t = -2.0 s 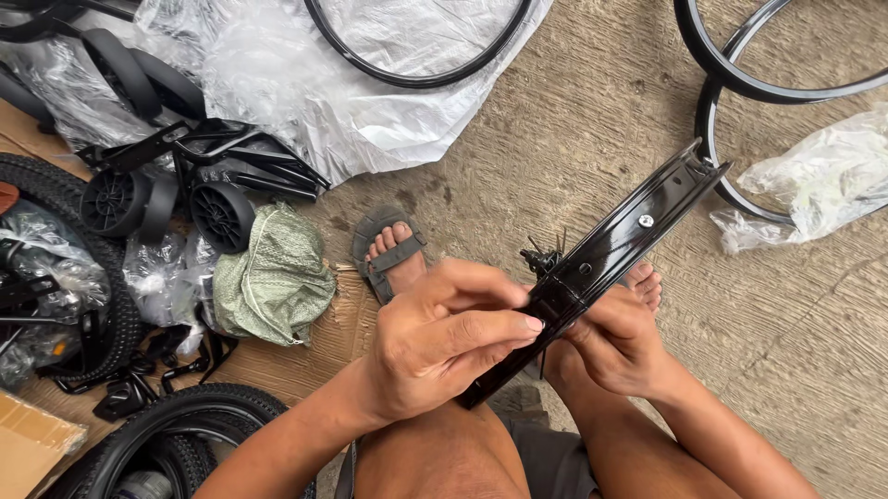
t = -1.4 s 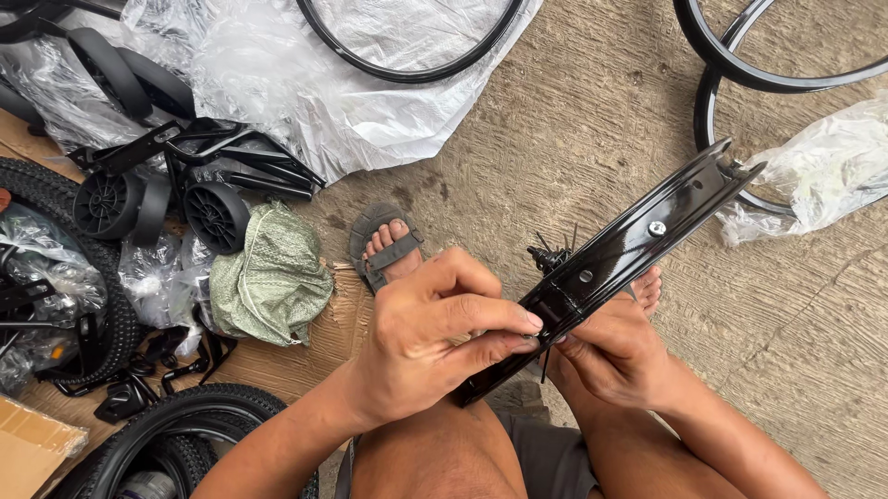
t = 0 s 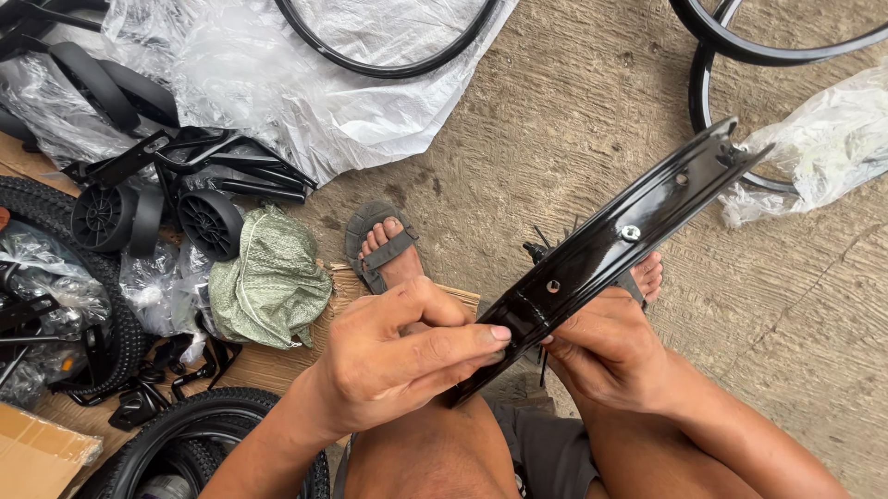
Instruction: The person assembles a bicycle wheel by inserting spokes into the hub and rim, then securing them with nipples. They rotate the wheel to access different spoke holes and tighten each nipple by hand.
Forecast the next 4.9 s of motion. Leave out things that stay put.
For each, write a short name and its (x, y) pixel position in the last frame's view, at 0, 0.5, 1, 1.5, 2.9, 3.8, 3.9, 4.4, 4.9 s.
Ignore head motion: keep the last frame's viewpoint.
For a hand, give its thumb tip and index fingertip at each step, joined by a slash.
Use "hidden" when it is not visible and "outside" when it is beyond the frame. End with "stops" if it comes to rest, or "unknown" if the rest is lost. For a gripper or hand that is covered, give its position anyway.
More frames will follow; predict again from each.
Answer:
black spoked bicycle wheel: (604, 263) (632, 262) (639, 261) (639, 256) (661, 254) (672, 249) (671, 249) (671, 257) (675, 256)
left hand: (490, 354)/(498, 330) (513, 357)/(521, 327) (513, 363)/(527, 331) (513, 352)/(528, 325) (542, 344)/(550, 315) (553, 344)/(560, 318) (550, 342)/(560, 316) (544, 347)/(559, 325) (544, 344)/(563, 323)
right hand: (538, 337)/(535, 329) (554, 345)/(548, 332) (555, 343)/(551, 335) (554, 339)/(546, 324) (578, 337)/(565, 326) (585, 334)/(575, 324) (586, 334)/(576, 320) (594, 340)/(572, 326) (590, 347)/(568, 333)

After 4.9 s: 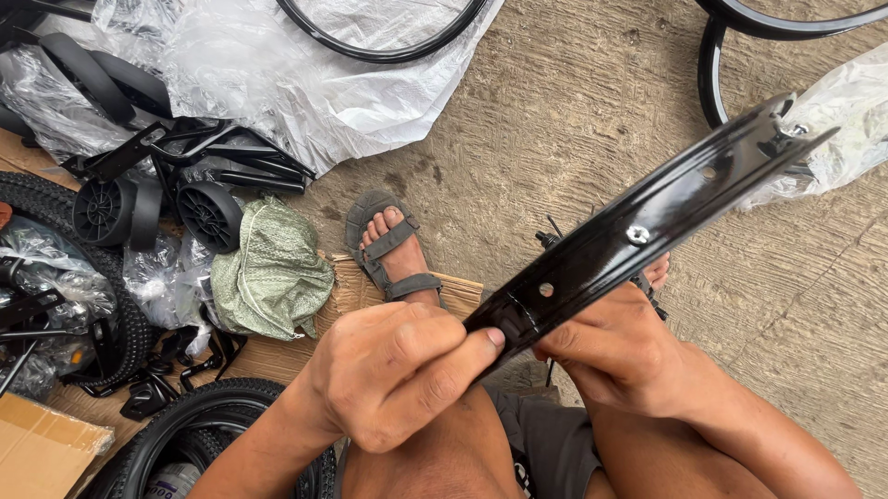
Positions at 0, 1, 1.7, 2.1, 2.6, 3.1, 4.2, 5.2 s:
black spoked bicycle wheel: (624, 249) (605, 237) (625, 247) (622, 253) (615, 251) (573, 225) (506, 258) (405, 232)
silver spoke nipple: hidden hidden hidden (489, 344) (497, 335) (476, 241) (455, 314) (367, 269)
left hand: (478, 348)/(490, 327) (457, 323)/(468, 309) (473, 348)/(484, 326) (476, 355)/(475, 328) (473, 335)/(479, 320) (466, 238)/(502, 217) (447, 320)/(478, 329) (362, 272)/(386, 283)
right hand: (541, 347)/(512, 333) (530, 339)/(512, 321) (542, 344)/(517, 323) (540, 351)/(521, 331) (541, 340)/(518, 319) (531, 291)/(502, 273) (473, 330)/(465, 291) (468, 140)/(466, 119)

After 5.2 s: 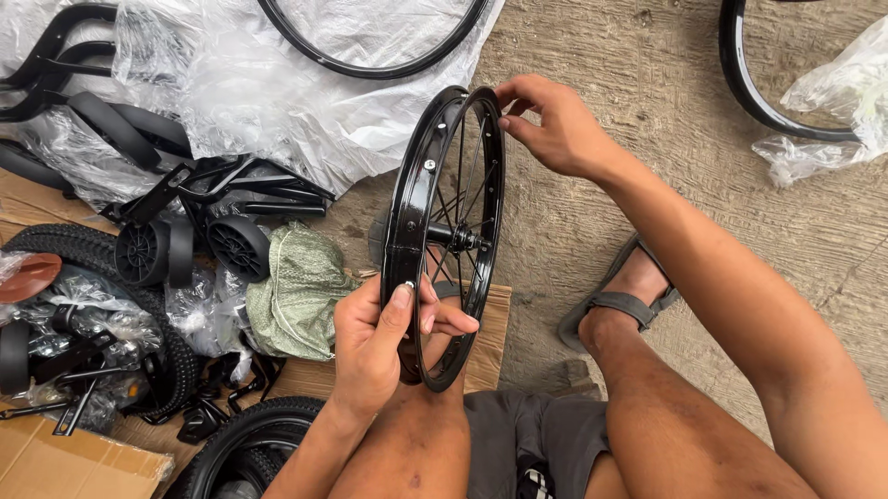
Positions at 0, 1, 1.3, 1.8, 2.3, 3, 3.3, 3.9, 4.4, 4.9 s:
black spoked bicycle wheel: (447, 238) (411, 202) (415, 203) (391, 204) (386, 197) (396, 195) (399, 194) (401, 199) (422, 204) (438, 203)
silver spoke nipple: (409, 286) (369, 253) (372, 253) (345, 263) (336, 250) (353, 246) (353, 247) (369, 240) (386, 238) (387, 238)
left hand: (404, 290)/(432, 299) (359, 259)/(392, 272) (363, 258)/(395, 272) (334, 264)/(370, 279) (326, 251)/(360, 268) (343, 251)/(377, 266) (342, 248)/(378, 265) (358, 241)/(395, 257) (374, 237)/(417, 228) (375, 239)/(419, 234)
right hand: (501, 125)/(496, 102) (491, 138)/(485, 128) (493, 138)/(487, 124) (480, 199)/(484, 210) (483, 195)/(485, 205) (492, 195)/(488, 202) (500, 226)/(493, 236) (408, 269)/(398, 236) (447, 269)/(420, 240) (449, 258)/(433, 238)

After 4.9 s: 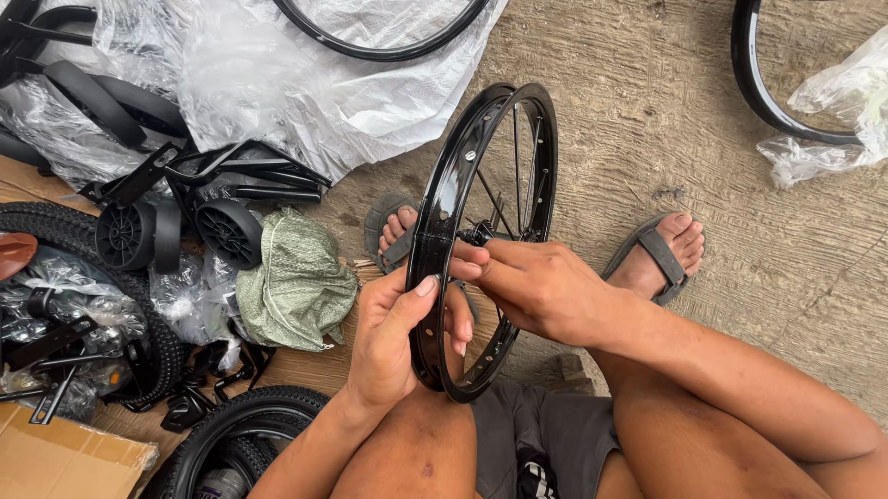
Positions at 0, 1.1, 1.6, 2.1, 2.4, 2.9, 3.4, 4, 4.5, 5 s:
black spoked bicycle wheel: (484, 240) (489, 239) (499, 244) (517, 249) stops
silver spoke nipple: (436, 279) hidden hidden hidden hidden hidden hidden (436, 325) (443, 321) (439, 316)
thin black spoke: hidden (457, 278) (460, 286) (460, 309) (457, 314) (459, 317) (464, 317) (461, 317) (466, 313) (463, 306)
left hand: (425, 280)/(467, 275) (420, 292)/(417, 267) (420, 309)/(424, 282) (426, 333)/(427, 305) (420, 335)/(418, 310) (422, 339)/(420, 312) (427, 340)/(424, 316) (425, 331)/(420, 310) (436, 328)/(430, 308) (431, 323)/(423, 303)
right hand: (487, 292)/(476, 273) (486, 291)/(453, 255) (488, 301)/(459, 266) (514, 326)/(465, 286) (504, 325)/(460, 287) (508, 325)/(461, 288) (509, 323)/(465, 291) (513, 325)/(465, 291) (520, 323)/(471, 287) (511, 318)/(469, 283)

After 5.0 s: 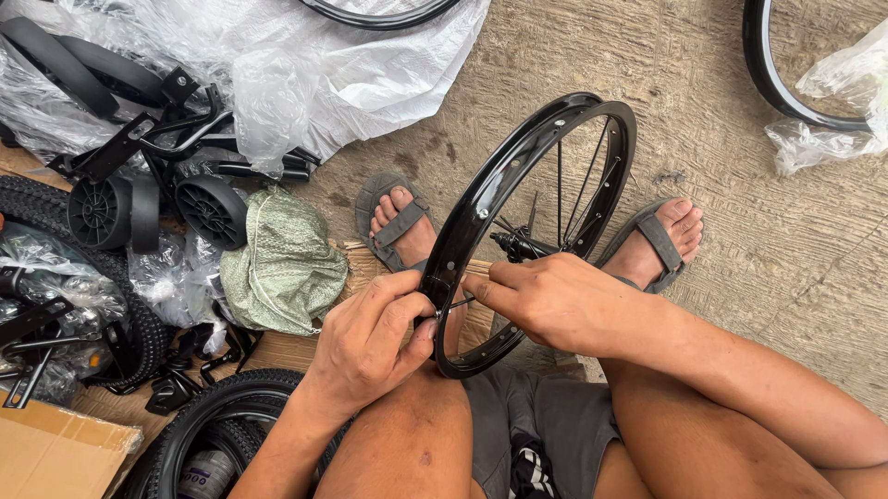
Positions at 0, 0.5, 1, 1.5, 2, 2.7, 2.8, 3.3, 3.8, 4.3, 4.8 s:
black spoked bicycle wheel: (526, 238) (524, 237) (522, 236) (515, 242) (515, 245) (505, 245) (501, 245) (501, 252) (535, 248) (566, 245) (560, 248)
silver spoke nipple: (438, 313) (437, 312) (439, 318) (446, 313) (451, 318) (450, 318) (451, 317) (467, 329) (502, 320) (527, 318) (528, 317)
left hand: (430, 320)/(422, 300) (430, 318)/(423, 298) (429, 324)/(421, 293) (440, 305)/(449, 284) (440, 312)/(450, 288) (442, 315)/(454, 292) (444, 316)/(454, 294) (468, 327)/(470, 302) (509, 317)/(515, 297) (534, 314)/(540, 299) (537, 311)/(543, 298)
right hand: (515, 314)/(470, 277) (515, 313)/(464, 275) (513, 317)/(465, 280) (518, 317)/(471, 276) (511, 312)/(471, 278) (512, 312)/(468, 282) (514, 313)/(468, 280) (514, 319)/(469, 291) (545, 313)/(523, 297) (573, 310)/(549, 290) (571, 313)/(556, 295)

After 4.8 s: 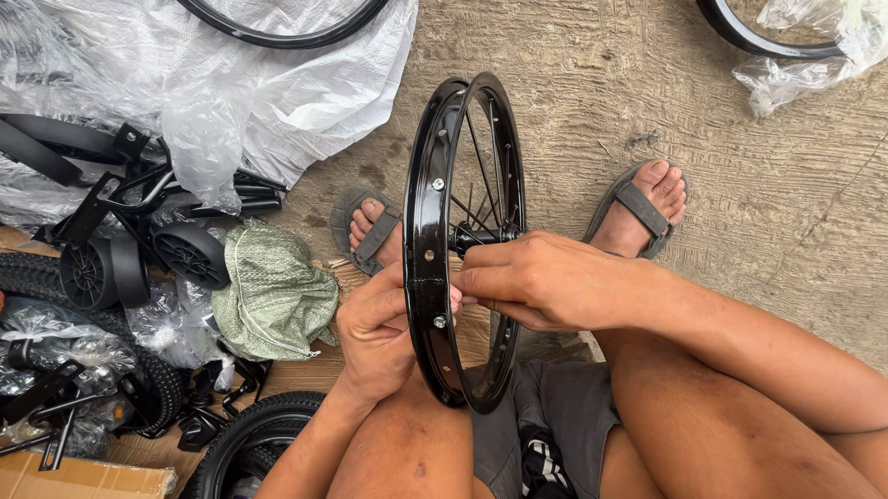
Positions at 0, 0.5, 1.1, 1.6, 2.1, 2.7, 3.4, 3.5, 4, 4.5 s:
black spoked bicycle wheel: (466, 241) (455, 258) (453, 250) (468, 256) (484, 253) (476, 243) (483, 240) stops
silver spoke nipple: (440, 322) (431, 326) (419, 330) (431, 331) (446, 321) (433, 304) (435, 301) (438, 297) (438, 293) (440, 289)
left hand: (449, 313)/(452, 298) (445, 314)/(443, 299) (456, 326)/(428, 296) (472, 330)/(438, 294) (469, 312)/(460, 285) (461, 296)/(441, 278) (470, 295)/(457, 281) (464, 300)/(461, 276) (462, 293)/(450, 261) (466, 287)/(461, 271)
right hand: (491, 309)/(470, 292) (476, 318)/(454, 301) (475, 321)/(432, 287) (479, 321)/(450, 290) (492, 317)/(464, 288) (486, 306)/(451, 268) (488, 299)/(450, 257) (488, 300)/(468, 274) (490, 298)/(461, 259) (490, 294)/(468, 266)

